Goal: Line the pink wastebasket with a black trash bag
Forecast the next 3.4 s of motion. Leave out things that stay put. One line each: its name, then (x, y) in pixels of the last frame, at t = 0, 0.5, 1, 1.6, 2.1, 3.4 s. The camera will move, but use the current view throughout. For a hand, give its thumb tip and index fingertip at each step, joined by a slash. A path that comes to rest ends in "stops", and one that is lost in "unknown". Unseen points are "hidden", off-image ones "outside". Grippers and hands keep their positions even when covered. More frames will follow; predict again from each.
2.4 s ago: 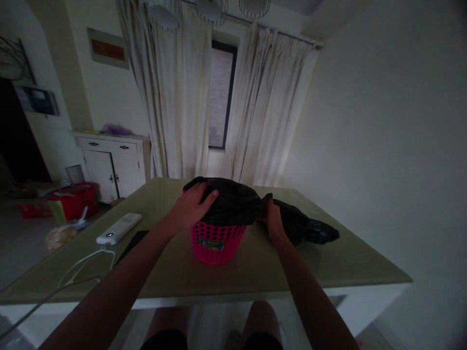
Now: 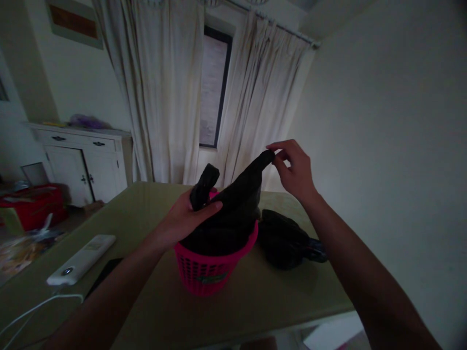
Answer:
black trash bag: (225, 216) (220, 219) (214, 223) (212, 228) (215, 231) (210, 227)
left hand: (223, 201)/(216, 193) (214, 187)/(210, 184) (203, 180)/(219, 193) (208, 176)/(208, 193) (206, 209)/(226, 190) (168, 188)/(166, 199)
right hand: (268, 159)/(261, 149) (236, 192)/(224, 188) unknown

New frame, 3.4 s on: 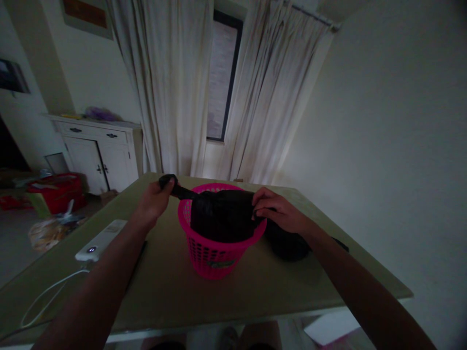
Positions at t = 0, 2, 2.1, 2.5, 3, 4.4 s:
black trash bag: (223, 214) hidden (322, 227) (329, 232) stops
black trash bag: (290, 241) (290, 241) (290, 241) (294, 216) hidden (239, 204)
left hand: (179, 178)/(177, 188) (179, 264)/(174, 256) (179, 262)/(174, 253) (176, 241)/(177, 233) (187, 236)/(189, 230) (207, 195)/(199, 179)

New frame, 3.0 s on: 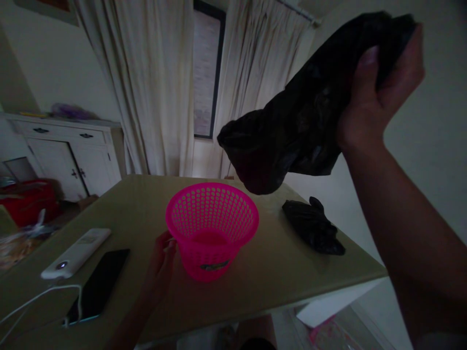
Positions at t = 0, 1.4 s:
left hand: (172, 241)/(175, 234) (188, 196)/(181, 179)

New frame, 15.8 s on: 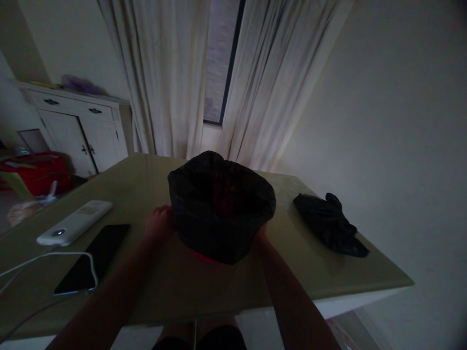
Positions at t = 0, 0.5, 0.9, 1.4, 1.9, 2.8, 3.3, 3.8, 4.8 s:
black trash bag: (328, 224) (328, 224) (328, 224) (328, 224) (328, 224) (329, 221) hidden hidden (236, 196)
black trash bag: (221, 207) (216, 202) (221, 194) (231, 196) (256, 211) (304, 240) stops
pink perforated wastebasket: (208, 257) (208, 257) (208, 257) (224, 251) (225, 237) (221, 221) (222, 219) (222, 218) (223, 231)
left hand: (172, 218)/(177, 217) (179, 216)/(189, 211) (187, 211)/(186, 194) (192, 223)/(190, 236) (194, 218)/(193, 232) (177, 230)/(183, 195) unknown

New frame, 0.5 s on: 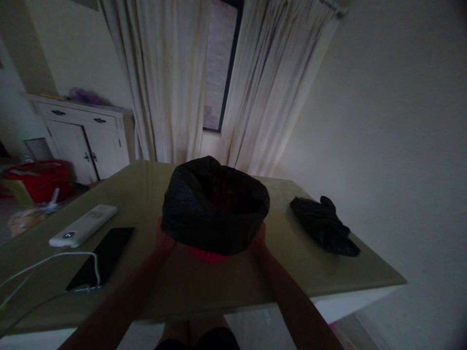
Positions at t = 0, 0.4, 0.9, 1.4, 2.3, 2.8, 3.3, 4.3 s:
black trash bag: (324, 226) (324, 226) (324, 226) (324, 226) (321, 222) hidden hidden (233, 198)
black trash bag: (215, 206) (220, 197) (228, 197) (250, 210) (292, 235) stops
pink perforated wastebasket: (210, 253) (210, 253) (222, 247) (223, 235) (219, 222) (220, 221) (221, 220) (222, 232)
left hand: (181, 219)/(189, 215) (188, 213)/(188, 198) (195, 221)/(193, 233) (195, 217)/(195, 230) (180, 230)/(185, 199) unknown

